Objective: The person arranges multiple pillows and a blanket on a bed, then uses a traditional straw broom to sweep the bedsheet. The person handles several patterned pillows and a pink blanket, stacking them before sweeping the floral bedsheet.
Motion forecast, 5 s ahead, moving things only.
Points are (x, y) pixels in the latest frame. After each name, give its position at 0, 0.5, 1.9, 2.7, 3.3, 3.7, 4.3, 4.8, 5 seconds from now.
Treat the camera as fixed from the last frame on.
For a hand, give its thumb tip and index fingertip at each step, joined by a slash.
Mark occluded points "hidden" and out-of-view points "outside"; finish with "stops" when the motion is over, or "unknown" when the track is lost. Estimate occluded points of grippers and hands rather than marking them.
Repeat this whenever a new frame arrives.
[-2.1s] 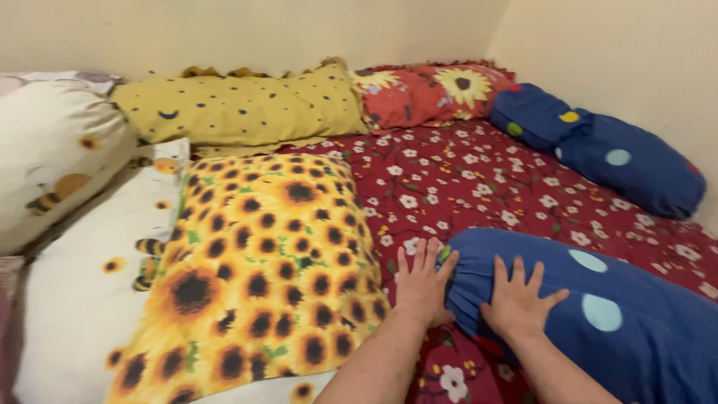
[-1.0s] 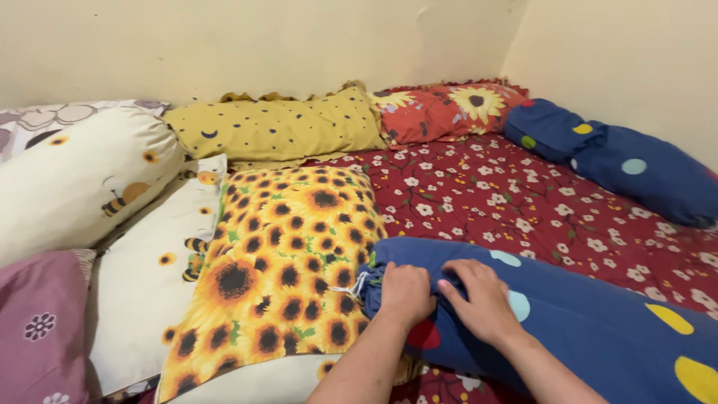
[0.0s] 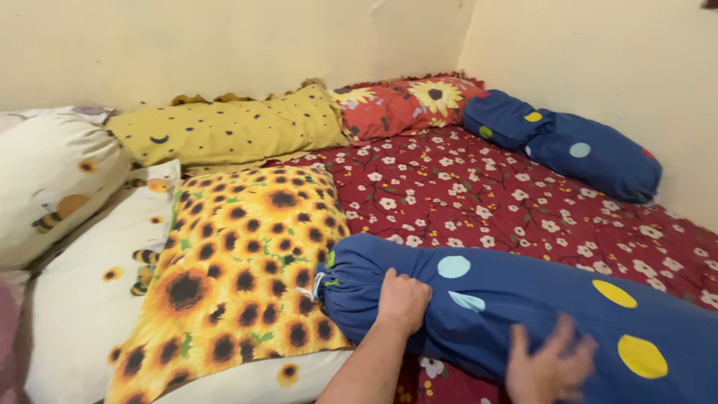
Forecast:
large blue polka-dot bolster: (527, 320) (441, 277) outside outside stops
sunflower and bee print pillow: (241, 281) (241, 281) (241, 281) (241, 281) (262, 241) (256, 241) (87, 234) outside outside
left hand: (416, 303)/(420, 305) (341, 277)/(342, 283) outside (156, 380)/(141, 301) (212, 302)/(202, 270) (193, 241)/(203, 216) outside unknown
right hand: (516, 328)/(570, 317) (474, 282)/(482, 292) outside (174, 315)/(186, 272) (228, 298)/(245, 254) (267, 235)/(301, 214) (125, 261)/(111, 263) outside outside

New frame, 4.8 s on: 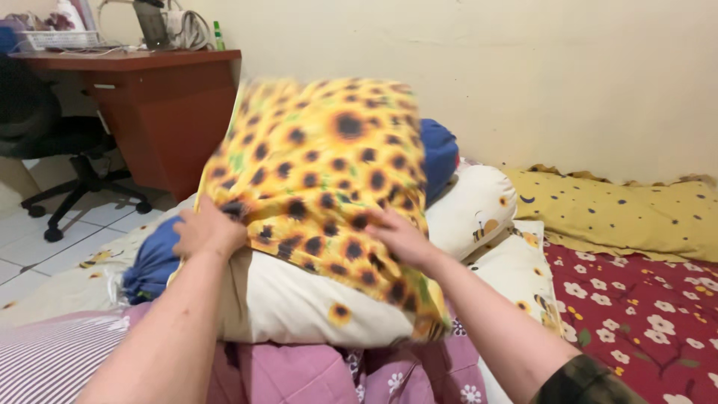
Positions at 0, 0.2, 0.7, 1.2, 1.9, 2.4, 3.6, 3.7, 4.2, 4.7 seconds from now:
sunflower and bee print pillow: (320, 213) (295, 221) (250, 193) stops
bee and sunflower print pillow: (516, 286) (516, 286) (516, 286) (516, 286) (505, 291) (463, 227) (352, 138) (369, 152) (410, 181) (449, 152)
pink floral blanket: (325, 370) (325, 370) (325, 370) (325, 370) (344, 314) (340, 266) (287, 211) (277, 224) stops
left hand: (241, 221)/(211, 201) (250, 245)/(239, 224) (394, 323)/(376, 273) (439, 396)/(455, 365) (404, 304)/(405, 304) (376, 230)/(377, 234) (303, 165)/(289, 152) (339, 189)/(319, 162) (375, 199)/(368, 191) (436, 140)/(433, 135)
right hand: (368, 229)/(370, 207) (356, 281)/(356, 250) (419, 345)/(427, 305) outside/(524, 359) (510, 341)/(503, 316) (458, 224)/(453, 214) (323, 150)/(315, 136) (338, 166)/(328, 155) (378, 187)/(372, 170) (451, 130)/(443, 113)

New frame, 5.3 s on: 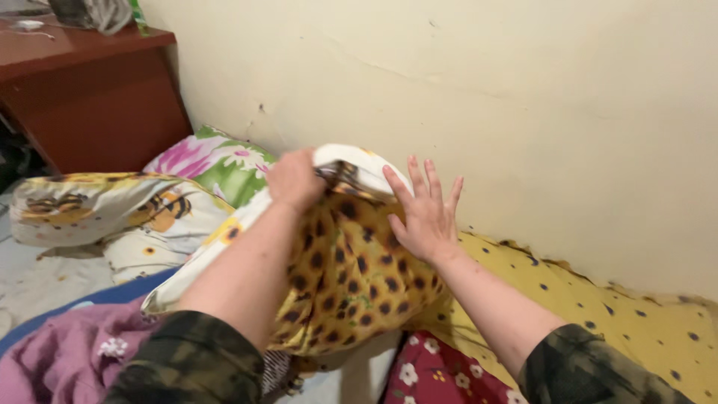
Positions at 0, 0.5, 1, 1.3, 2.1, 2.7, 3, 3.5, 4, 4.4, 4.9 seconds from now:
bee and sunflower print pillow: (331, 258) (196, 181) (288, 257) (288, 257) (307, 276) (217, 222) (204, 228) stops
left hand: (322, 176)/(319, 165) (132, 126)/(125, 118) (262, 212)/(243, 180) (346, 285)/(341, 234) (326, 237)/(323, 222) (234, 225)/(220, 203) (294, 232)/(289, 200) (408, 273)/(413, 238) (486, 324)/(491, 288) (511, 375)/(516, 337) (494, 374)/(510, 348)
right hand: (391, 219)/(387, 169) (323, 196)/(318, 158) (327, 211)/(325, 180) (344, 229)/(344, 200) (335, 231)/(334, 220) (293, 217)/(300, 200) (338, 248)/(346, 227) (412, 261)/(419, 234) (506, 315)/(513, 287) (552, 380)/(557, 351) outside/(561, 385)

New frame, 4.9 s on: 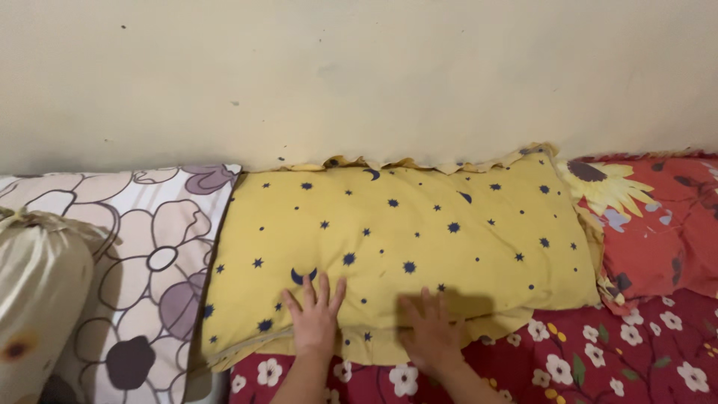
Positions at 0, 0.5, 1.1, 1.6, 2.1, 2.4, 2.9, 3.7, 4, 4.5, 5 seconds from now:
yellow star and moon pillow: (398, 252) (394, 250) (386, 279) (384, 279) (367, 232) outside hidden outside stops
left hand: (328, 325)/(338, 280) (333, 350)/(336, 330) (337, 353)/(306, 292) (295, 288)/(290, 283) (211, 220)/(206, 221) outside unknown
right hand: (402, 337)/(404, 295) (397, 325)/(404, 296) (447, 302)/(499, 286) (441, 259)/(473, 240) (411, 116)/(451, 69) outside unknown

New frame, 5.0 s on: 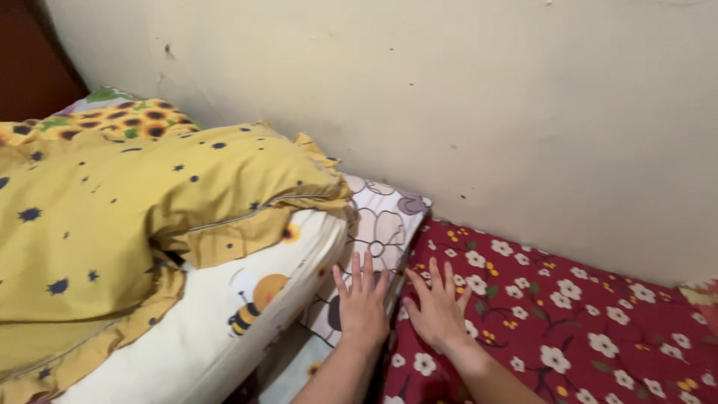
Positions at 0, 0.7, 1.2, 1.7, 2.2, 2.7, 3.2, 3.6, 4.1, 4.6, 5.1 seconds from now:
left hand: (383, 309)/(383, 268) (529, 247)/(534, 200) (547, 243)/(543, 195) (553, 219)/(554, 176) (552, 213)/(546, 166) (508, 214)/(504, 166) (515, 215)/(518, 167) (547, 234)/(561, 184) (649, 341)/(672, 275) outside outside
right hand: (406, 303)/(410, 271) (563, 231)/(566, 200) (593, 210)/(593, 182) (592, 203)/(590, 176) (569, 194)/(566, 164) (532, 196)/(526, 168) (560, 205)/(556, 178) (592, 226)/(594, 197) (716, 331)/outside outside outside

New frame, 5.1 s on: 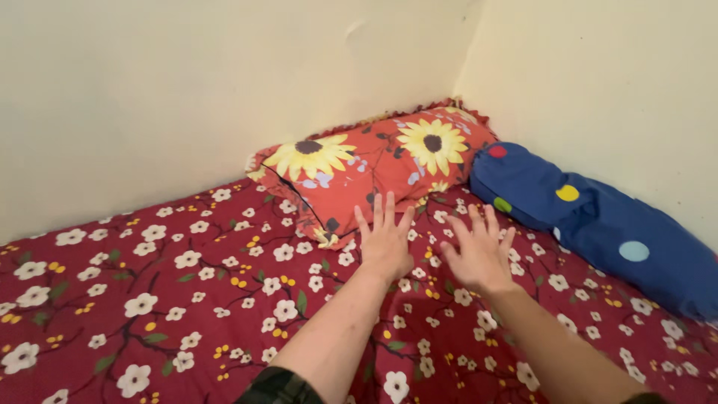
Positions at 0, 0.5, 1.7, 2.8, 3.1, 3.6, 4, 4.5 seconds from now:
red pillow with yellow flowers: (370, 166) (370, 166) (370, 166) (370, 166) (370, 166) (370, 166) (370, 166) (400, 155)
small blue polka-dot bolster: (595, 222) (595, 222) (595, 222) (595, 222) (595, 222) (561, 188) (541, 169) (522, 155)
left hand: (402, 253)/(409, 205) (422, 233)/(432, 186) (392, 166)/(401, 127) (474, 178)/(476, 151) (463, 189)/(468, 164) (427, 190)/(413, 165) (404, 183)/(403, 172) (431, 158)/(418, 162)
right hand: (443, 248)/(448, 219) (470, 232)/(479, 208) (439, 148)/(450, 130) (510, 176)/(517, 159) (498, 189)/(506, 166) (496, 181)/(496, 179) (484, 163)/(485, 162) (467, 155)/(466, 155)

